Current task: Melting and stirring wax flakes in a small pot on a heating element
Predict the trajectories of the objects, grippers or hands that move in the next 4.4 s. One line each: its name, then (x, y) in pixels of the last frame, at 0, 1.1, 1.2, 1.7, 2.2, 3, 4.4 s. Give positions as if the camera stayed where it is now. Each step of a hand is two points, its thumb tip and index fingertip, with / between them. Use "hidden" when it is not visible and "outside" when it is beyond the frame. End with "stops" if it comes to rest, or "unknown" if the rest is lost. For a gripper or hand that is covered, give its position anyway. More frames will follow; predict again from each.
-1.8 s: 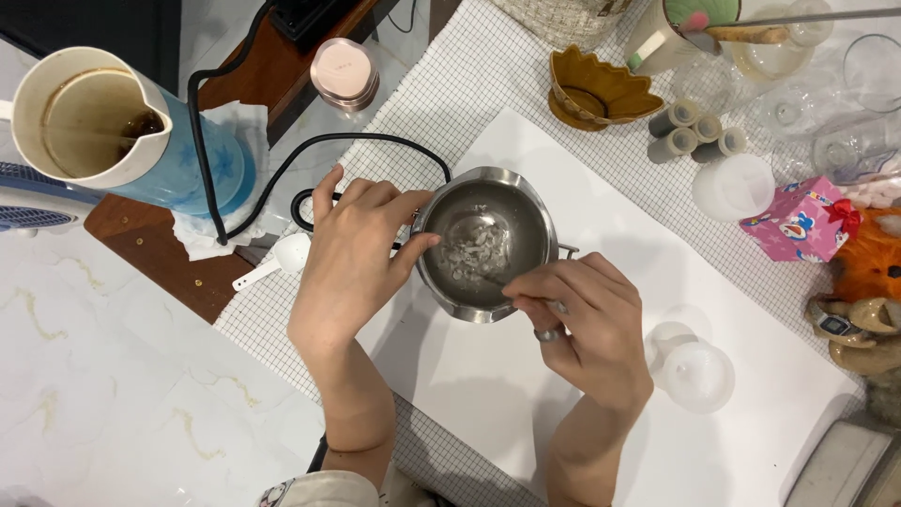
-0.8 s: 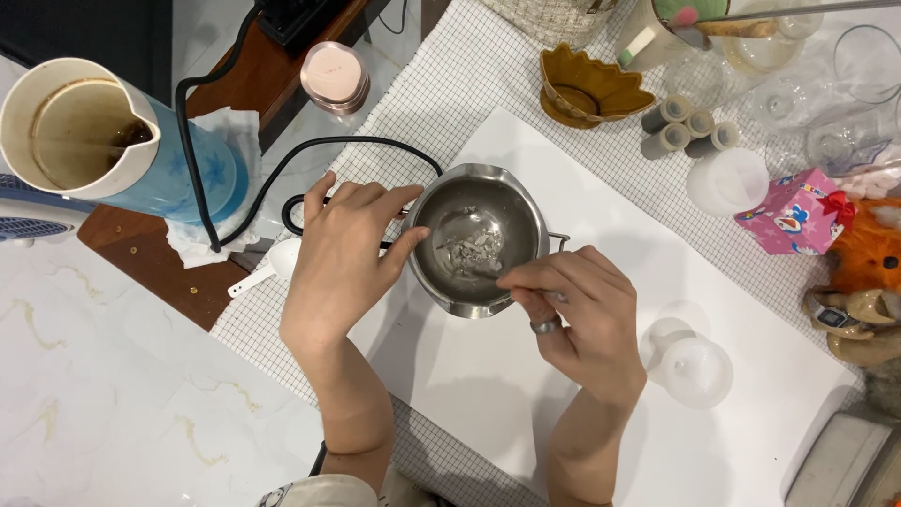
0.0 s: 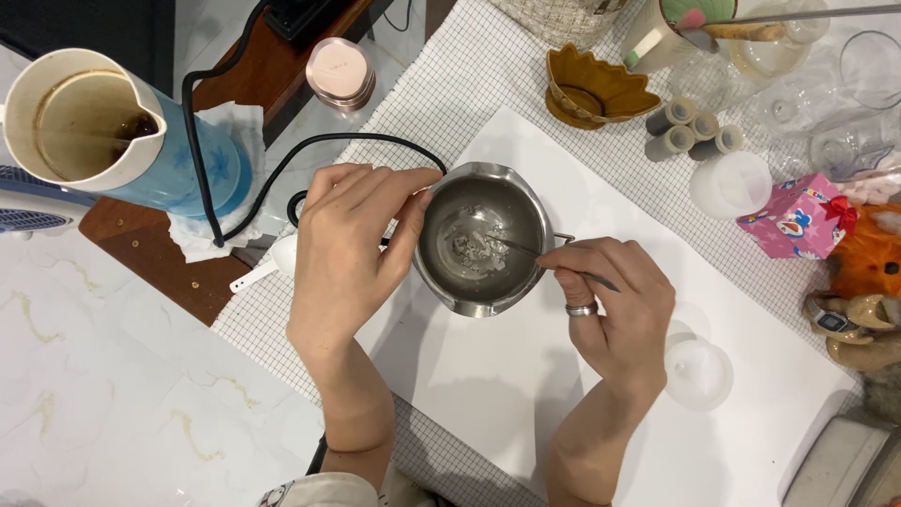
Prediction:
thin metal stirring spoon: (549, 259) (542, 257) (536, 259) (547, 254) (521, 269) (523, 273) (533, 239)
right hand: (567, 260)/(546, 265) (558, 256)/(537, 263) (553, 258)/(532, 263) (565, 254)/(541, 260) (536, 267)/(515, 273) (547, 270)/(523, 281) (549, 246)/(532, 245)

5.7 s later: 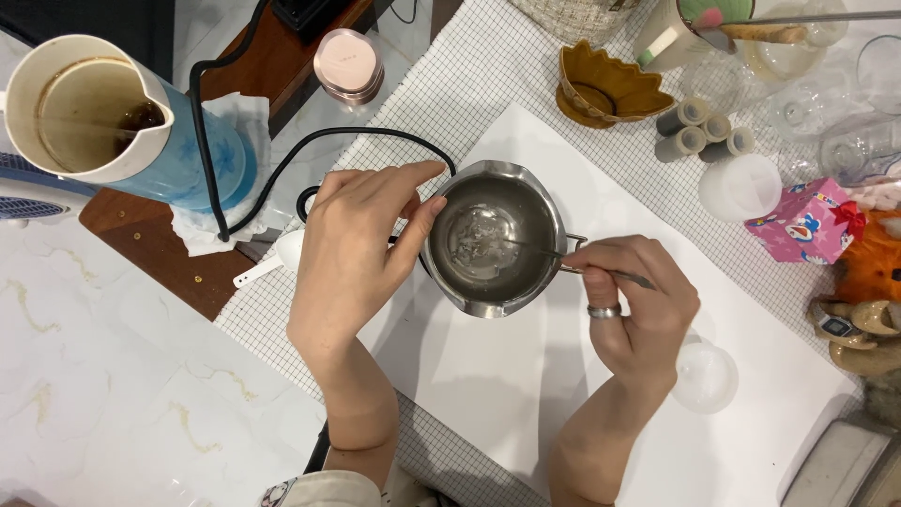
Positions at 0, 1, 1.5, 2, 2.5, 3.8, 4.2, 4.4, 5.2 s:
thin metal stirring spoon: (574, 261) (568, 261) (563, 260) (551, 262) (566, 262) (562, 256) (554, 254) (532, 256) (534, 266)
right hand: (598, 260)/(572, 263) (591, 257)/(569, 265) (584, 254)/(565, 261) (573, 257)/(550, 267) (592, 261)/(566, 262) (582, 254)/(562, 258) (570, 255)/(552, 256) (555, 254)/(535, 259) (553, 266)/(533, 269)

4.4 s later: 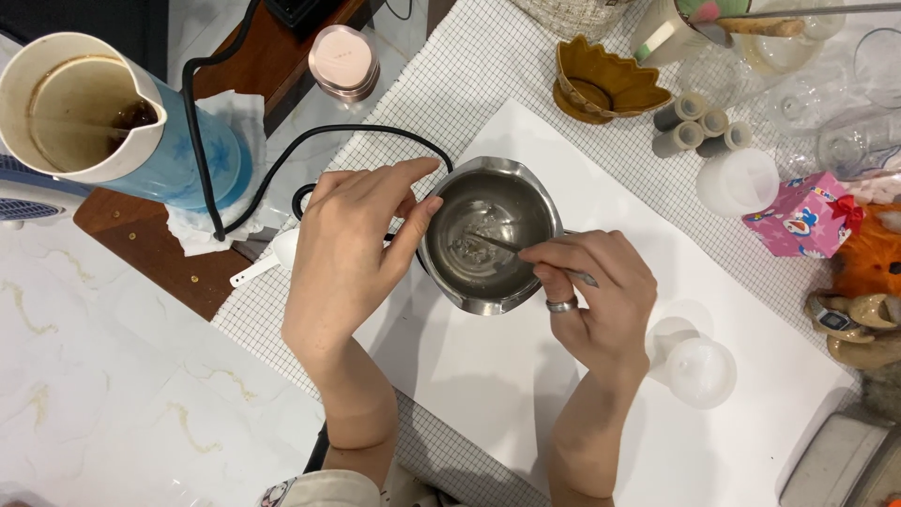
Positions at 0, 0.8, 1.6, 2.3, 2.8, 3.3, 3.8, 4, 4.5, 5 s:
thin metal stirring spoon: (528, 255) (530, 265) (519, 259) (522, 255) (533, 242) (546, 250) stops
right hand: (551, 252)/(531, 258) (549, 265)/(529, 267) (540, 258)/(520, 267) (542, 255)/(522, 260) (548, 247)/(530, 246) (565, 250)/(547, 254) (566, 251)/(548, 258) (568, 252)/(548, 257) stops

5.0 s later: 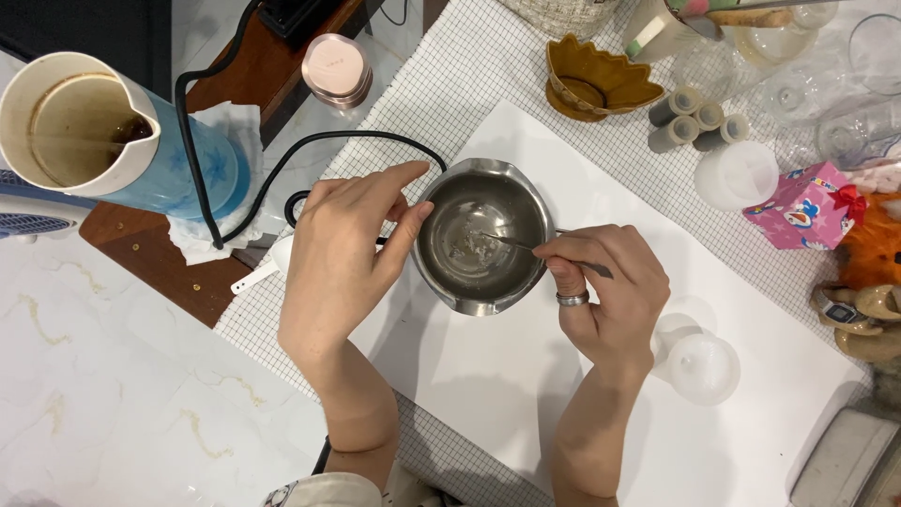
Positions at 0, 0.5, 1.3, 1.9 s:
thin metal stirring spoon: (542, 251) (544, 249) (558, 263) (679, 257)
left hand: (423, 204)/(425, 173) (423, 203)/(425, 171) (472, 225)/(474, 189) (503, 213)/(517, 194)
right hand: (563, 249)/(542, 254) (562, 245)/(544, 253) (554, 258)/(553, 266) (771, 290)/(709, 261)

